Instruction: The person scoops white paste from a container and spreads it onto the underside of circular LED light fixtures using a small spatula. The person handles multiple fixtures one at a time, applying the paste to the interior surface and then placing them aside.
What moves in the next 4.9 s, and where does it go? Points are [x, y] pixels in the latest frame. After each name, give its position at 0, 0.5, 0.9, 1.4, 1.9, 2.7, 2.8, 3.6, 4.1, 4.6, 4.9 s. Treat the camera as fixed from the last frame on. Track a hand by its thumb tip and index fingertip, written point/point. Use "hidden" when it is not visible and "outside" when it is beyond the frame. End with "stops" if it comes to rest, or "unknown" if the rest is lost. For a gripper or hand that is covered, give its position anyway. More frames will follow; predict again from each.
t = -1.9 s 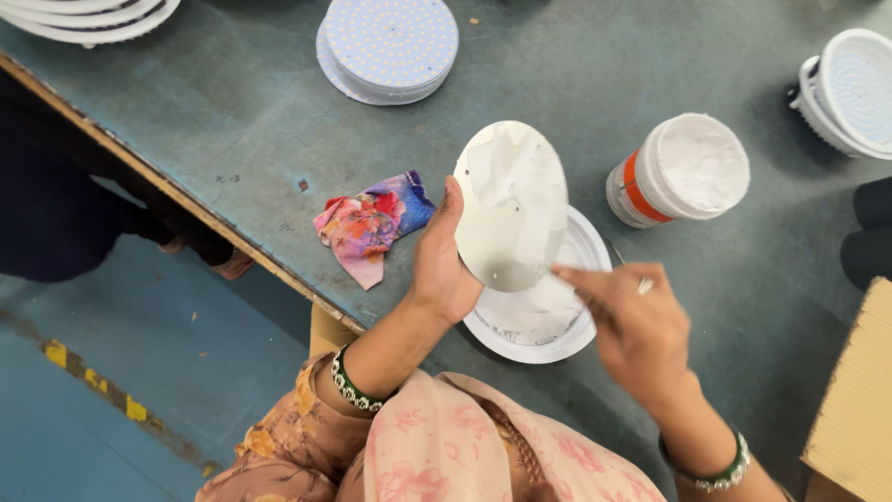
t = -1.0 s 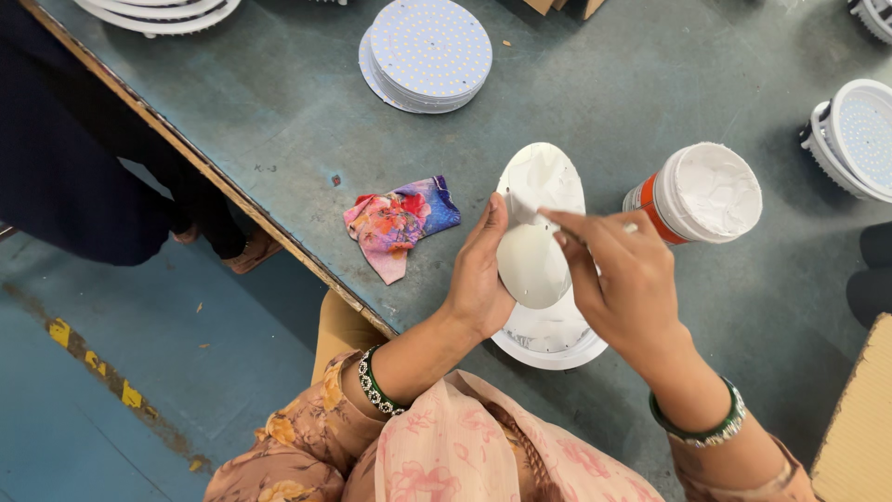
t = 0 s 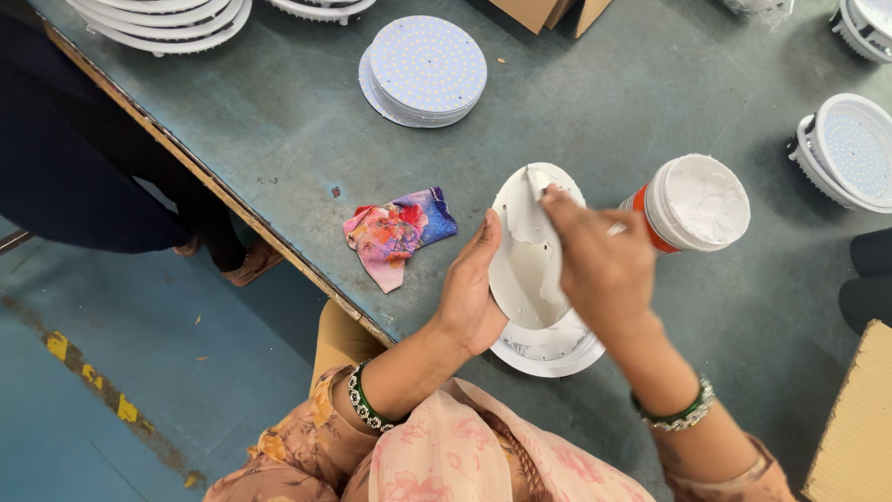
round LED board: [535, 247] [541, 250] [541, 252] [537, 251] [525, 253] [532, 247] [527, 245] [520, 233] [517, 255] [569, 272] [572, 254]
small metal spatula: [541, 191] [577, 191] [575, 200] [546, 244] [517, 269] [547, 240] [527, 269] [603, 285] [727, 215] [734, 217] [618, 267]
left hand: [484, 219]/[529, 204] [488, 221]/[534, 209] [493, 221]/[537, 207] [497, 217]/[538, 212] [465, 191]/[538, 201] [480, 205]/[537, 208] [471, 202]/[531, 205] [457, 192]/[514, 191] [455, 211]/[506, 209] [515, 218]/[567, 223] [517, 212]/[570, 217]
right hand: [564, 223]/[547, 195] [591, 219]/[576, 194] [588, 216]/[576, 195] [556, 261]/[545, 235] [543, 297]/[526, 277] [580, 257]/[559, 236] [569, 289]/[542, 268] [648, 326]/[620, 290] [749, 215]/[729, 202] [736, 221]/[730, 207] [651, 292]/[635, 265]

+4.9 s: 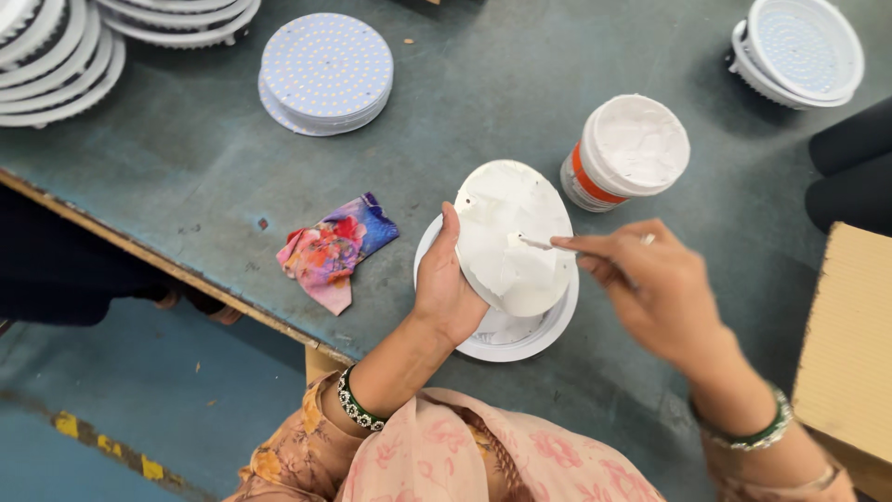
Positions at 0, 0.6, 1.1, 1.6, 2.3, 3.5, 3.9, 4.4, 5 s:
round LED board: [513, 237] [488, 234] [500, 240] [497, 237] [493, 244] [472, 225] [474, 224] [469, 218] [505, 270]
small metal spatula: [555, 245] [509, 283] [499, 252] [530, 246] [499, 281] [544, 289] [540, 260] [580, 277] [674, 286]
left hand: [445, 206]/[505, 198] [431, 216]/[474, 188] [438, 220]/[491, 198] [432, 221]/[486, 200] [422, 214]/[486, 200] [395, 197]/[449, 179] [404, 198]/[459, 181] [404, 185]/[461, 172] [524, 345]/[547, 310]
right hand: [594, 265]/[571, 241] [545, 306]/[514, 280] [534, 276]/[514, 262] [554, 263]/[540, 244] [547, 291]/[516, 285] [568, 304]/[555, 294] [567, 277]/[555, 262] [609, 300]/[596, 281] [677, 289]/[683, 284]

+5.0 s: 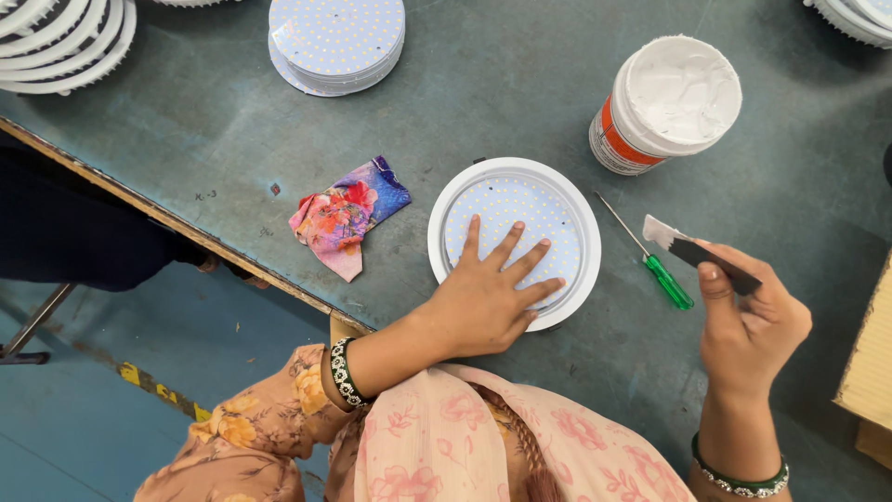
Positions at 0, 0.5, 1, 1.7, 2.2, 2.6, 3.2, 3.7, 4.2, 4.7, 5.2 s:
round LED board: [513, 240] [514, 246] [517, 238] [518, 241] [522, 241] [513, 245] [512, 243] [482, 172] [498, 65] stops
small metal spatula: [700, 255] [689, 264] [671, 263] [670, 274] [667, 284] [682, 290] [663, 291] [654, 284] [641, 289] [631, 297] [754, 189]
white round fixture housing: [514, 244] [514, 244] [514, 244] [520, 244] [525, 244] [515, 247] [518, 247] [485, 174] [498, 60] stops
white round fixture housing: hidden hidden outside outside outside outside outside outside outside outside [483, 236]
left hand: [531, 319]/[557, 282] [543, 340]/[547, 273] [413, 226]/[402, 194] [439, 239]/[430, 217] [439, 238]/[430, 221] [440, 242]/[426, 221] [446, 236]/[431, 219] [420, 177]/[403, 169] outside outside [440, 307]/[463, 289]
right hand: [703, 258]/[711, 253] [712, 283]/[705, 269] [699, 271]/[693, 259] [688, 273]/[685, 267] [683, 283]/[681, 277] [696, 292]/[691, 287] [675, 292]/[668, 289] [667, 286]/[656, 271] [669, 280]/[662, 264] [662, 291]/[653, 279] [792, 205]/[778, 184]

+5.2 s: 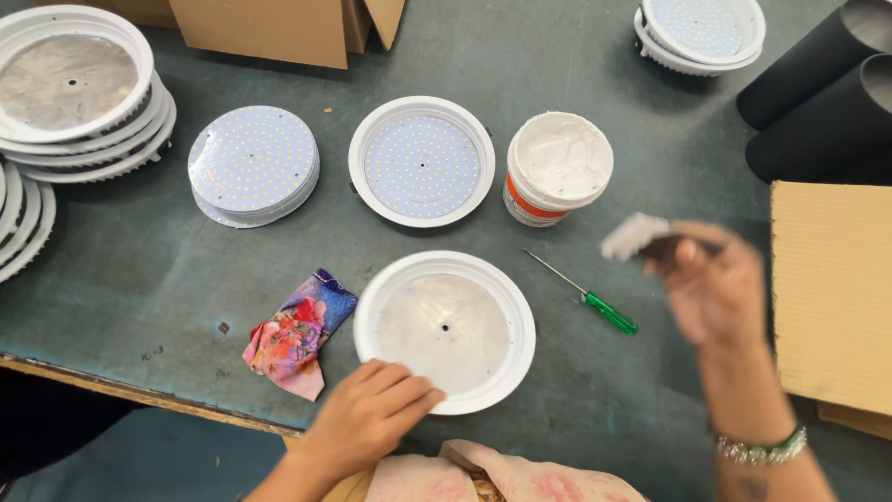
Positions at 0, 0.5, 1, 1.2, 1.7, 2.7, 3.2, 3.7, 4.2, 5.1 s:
small metal spatula: [655, 241] [573, 116] [544, 129] [535, 138] [568, 165] [485, 294] [442, 313] [416, 407] [455, 317] [481, 330]
white round fixture housing: [445, 332] [461, 344] stops
left hand: [422, 416]/[439, 391] [380, 325]/[376, 309] [360, 332]/[364, 315] [361, 335]/[367, 316] [355, 336]/[367, 314] [397, 310]/[397, 299] [401, 317]/[401, 307] [396, 313]/[400, 304] stops
right hand: [687, 249]/[671, 233] [576, 118]/[569, 107] [553, 134]/[540, 129] [552, 144]/[533, 140] [581, 164]/[568, 160] [539, 297]/[506, 287] [458, 333]/[439, 321] [442, 428]/[414, 411] [489, 327]/[456, 325] [512, 350]/[487, 340]

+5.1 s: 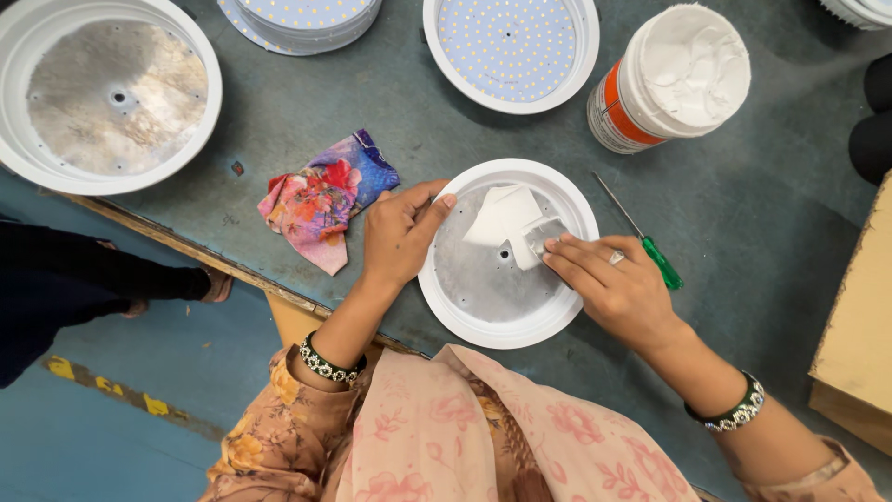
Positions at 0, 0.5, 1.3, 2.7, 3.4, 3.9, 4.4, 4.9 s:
small metal spatula: [544, 241] [551, 258] [534, 296] [519, 201] [480, 200] [450, 228] [486, 308] [465, 235]
right hand: [571, 271]/[549, 253] [585, 276]/[555, 259] [566, 327]/[534, 299] [532, 217]/[523, 201] [494, 218]/[483, 204] [466, 250]/[450, 230] [524, 344]/[490, 323] [493, 251]/[464, 237]

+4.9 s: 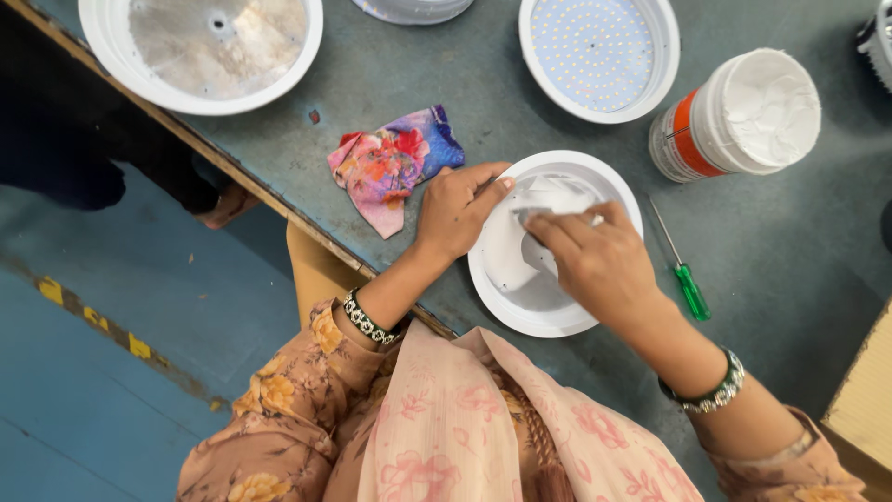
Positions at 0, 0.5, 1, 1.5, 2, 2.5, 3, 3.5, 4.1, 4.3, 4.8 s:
small metal spatula: [531, 219] [559, 289] [624, 239] [607, 210] [643, 241] [771, 84] [794, 103] [871, 94] [634, 227] [615, 222] [607, 281]
white round fixture housing: [555, 244] [555, 244] [580, 255] [576, 253] [578, 249] [575, 248] [575, 248] [575, 248] [575, 248] [575, 248] [567, 269]
left hand: [509, 179]/[515, 170] [504, 179]/[505, 170] [520, 227]/[507, 200] [525, 217]/[522, 187] [526, 217]/[524, 187] [524, 211]/[524, 181] [521, 212]/[521, 182] [521, 210]/[521, 181] [523, 213]/[523, 182] [520, 212]/[520, 182] [520, 220]/[522, 184]
right hand: [554, 239]/[531, 220] [593, 307]/[571, 289] [646, 263]/[634, 242] [629, 229]/[611, 213] [680, 263]/[659, 249] [791, 85]/[791, 82] [823, 98]/[804, 87] [890, 97]/[890, 89] [663, 243]/[644, 228] [638, 238]/[622, 227] [641, 301]/[612, 280]

